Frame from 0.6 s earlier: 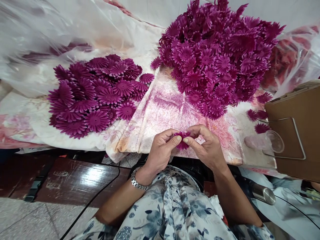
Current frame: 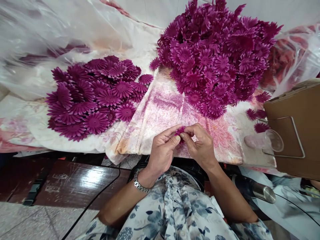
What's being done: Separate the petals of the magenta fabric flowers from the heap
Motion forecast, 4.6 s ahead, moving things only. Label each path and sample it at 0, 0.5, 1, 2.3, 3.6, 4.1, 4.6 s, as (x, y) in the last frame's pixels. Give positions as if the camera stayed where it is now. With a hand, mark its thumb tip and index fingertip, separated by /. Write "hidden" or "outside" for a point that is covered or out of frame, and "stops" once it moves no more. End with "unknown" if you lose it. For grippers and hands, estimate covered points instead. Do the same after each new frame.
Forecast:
magenta fabric flower: (180, 133) (175, 129) (181, 130) (188, 141) (183, 142) (182, 136) (186, 138)
left hand: (182, 135)/(180, 125) (172, 129)/(170, 123) (182, 131)/(183, 125) (191, 141)/(189, 137) (192, 141)/(182, 142) (191, 136)/(186, 138) (191, 139)/(187, 140)
right hand: (183, 132)/(183, 135) (226, 105)/(224, 105) (179, 137)/(182, 137) (192, 138)/(192, 143) (196, 135)/(197, 134) (191, 138)/(194, 128) (191, 137)/(193, 130)

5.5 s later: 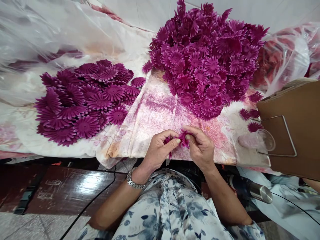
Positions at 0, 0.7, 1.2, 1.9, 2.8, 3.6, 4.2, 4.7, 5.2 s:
magenta fabric flower: (177, 140) (172, 136) (166, 142) (165, 141) (171, 136) (168, 142) (173, 143) (168, 142) (173, 144)
small magenta fabric flower: hidden hidden hidden (219, 106) (179, 136) hidden hidden hidden hidden
left hand: (182, 139)/(180, 140) (176, 132)/(172, 135) (176, 133)/(176, 134) (176, 134)/(175, 136) (175, 134)/(173, 124) (175, 140)/(170, 143) (176, 142)/(172, 144) (176, 139)/(171, 141) (177, 142)/(171, 146)
right hand: (187, 135)/(182, 128) (208, 114)/(204, 106) (216, 101)/(222, 89) (222, 102)/(218, 98) (176, 139)/(174, 137) (186, 139)/(183, 135) (183, 141)/(184, 144) (191, 130)/(189, 123) (178, 142)/(181, 145)

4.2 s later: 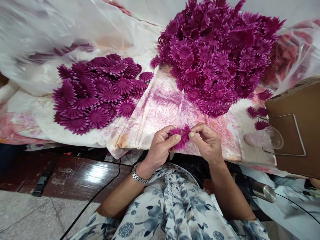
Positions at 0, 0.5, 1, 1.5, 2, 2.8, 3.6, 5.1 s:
magenta fabric flower: (179, 136) (175, 134) (179, 137) (182, 138) (178, 137) (216, 116) hidden hidden
left hand: (183, 135)/(178, 137) (183, 132)/(177, 134) (184, 135)/(178, 139) (182, 139)/(177, 140) (182, 133)/(181, 131) (177, 127)/(178, 129) (167, 124)/(169, 126) (60, 120)/(70, 116)
right hand: (189, 134)/(190, 137) (197, 124)/(196, 118) (185, 135)/(187, 139) (189, 134)/(192, 138) (187, 137)/(188, 138) (219, 117)/(216, 113) (229, 89)/(227, 86) (120, 65)/(116, 68)

